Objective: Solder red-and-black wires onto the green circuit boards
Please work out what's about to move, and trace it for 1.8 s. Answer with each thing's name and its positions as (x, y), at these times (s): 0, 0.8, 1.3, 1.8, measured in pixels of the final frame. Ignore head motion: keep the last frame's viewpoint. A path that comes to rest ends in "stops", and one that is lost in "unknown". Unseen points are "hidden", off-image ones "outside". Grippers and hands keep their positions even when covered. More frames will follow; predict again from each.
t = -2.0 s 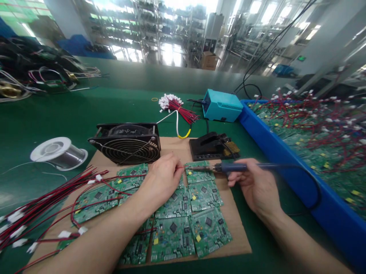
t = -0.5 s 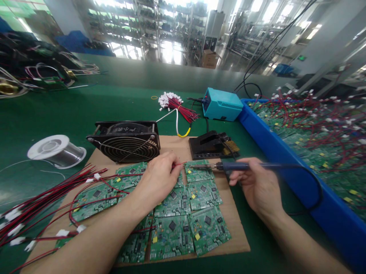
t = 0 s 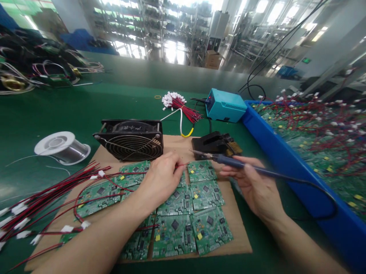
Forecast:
blue-handled soldering iron: (230, 161) (232, 169) stops

